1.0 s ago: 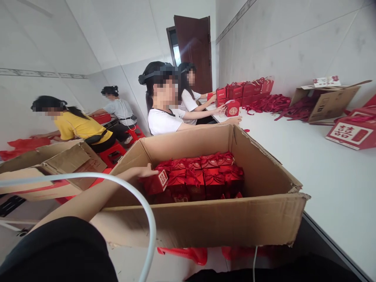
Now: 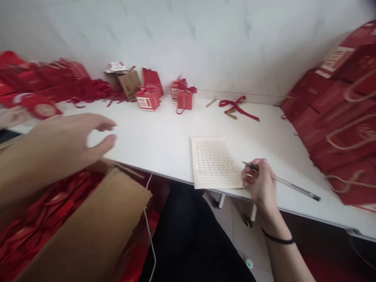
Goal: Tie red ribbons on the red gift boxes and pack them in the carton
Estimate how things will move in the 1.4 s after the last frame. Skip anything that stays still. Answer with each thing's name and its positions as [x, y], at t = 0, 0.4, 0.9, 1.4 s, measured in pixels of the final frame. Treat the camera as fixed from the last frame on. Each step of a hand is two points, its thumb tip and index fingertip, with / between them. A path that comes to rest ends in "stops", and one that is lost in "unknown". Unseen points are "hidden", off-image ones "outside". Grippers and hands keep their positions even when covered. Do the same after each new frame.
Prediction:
clear pen with black cap: [282, 181] [280, 179] [270, 172] [269, 171]
left hand: [137, 130]/[136, 121] [196, 167]/[202, 151] stops
right hand: [260, 158]/[255, 166] [246, 161]/[252, 169] [240, 165]/[253, 176] [243, 167]/[254, 176]

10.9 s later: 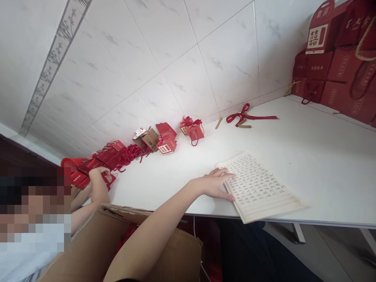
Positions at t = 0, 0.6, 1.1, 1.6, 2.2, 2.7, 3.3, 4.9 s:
red gift box with ribbon and cord handle: [196, 131] [196, 131] [196, 131] [196, 131] [193, 129] [225, 131] [239, 166] [239, 165]
clear pen with black cap: hidden hidden [309, 132] [280, 144] [275, 148] [269, 143] [276, 158] [282, 141]
lined notepad with handwriting: [257, 186] [256, 185] [256, 185] [261, 194] stops
left hand: [237, 203]/[235, 175] [236, 201]/[234, 174] [234, 195]/[232, 172] [200, 147]/[196, 137] [197, 125]/[183, 124] [228, 141]/[209, 121] [219, 156]/[209, 149] [217, 162]/[216, 171]

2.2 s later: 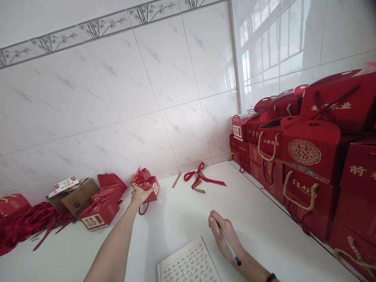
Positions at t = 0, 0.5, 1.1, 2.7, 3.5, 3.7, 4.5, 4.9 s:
red gift box with ribbon and cord handle: [148, 190] [177, 206] outside outside outside outside outside outside
clear pen with black cap: [227, 242] [220, 241] outside [230, 248] [235, 243] [228, 277] outside outside
left hand: [153, 187]/[135, 183] [178, 229]/[159, 194] [158, 271]/[152, 246] outside [153, 253]/[156, 253] [166, 257]/[169, 248] [166, 266]/[162, 268] [159, 271]/[160, 259]
right hand: [210, 215]/[214, 228] [199, 223]/[205, 226] [192, 254]/[204, 260] [198, 234]/[210, 246] [208, 220]/[219, 228] [194, 256]/[209, 252] [193, 260]/[206, 255] [193, 266]/[204, 264]

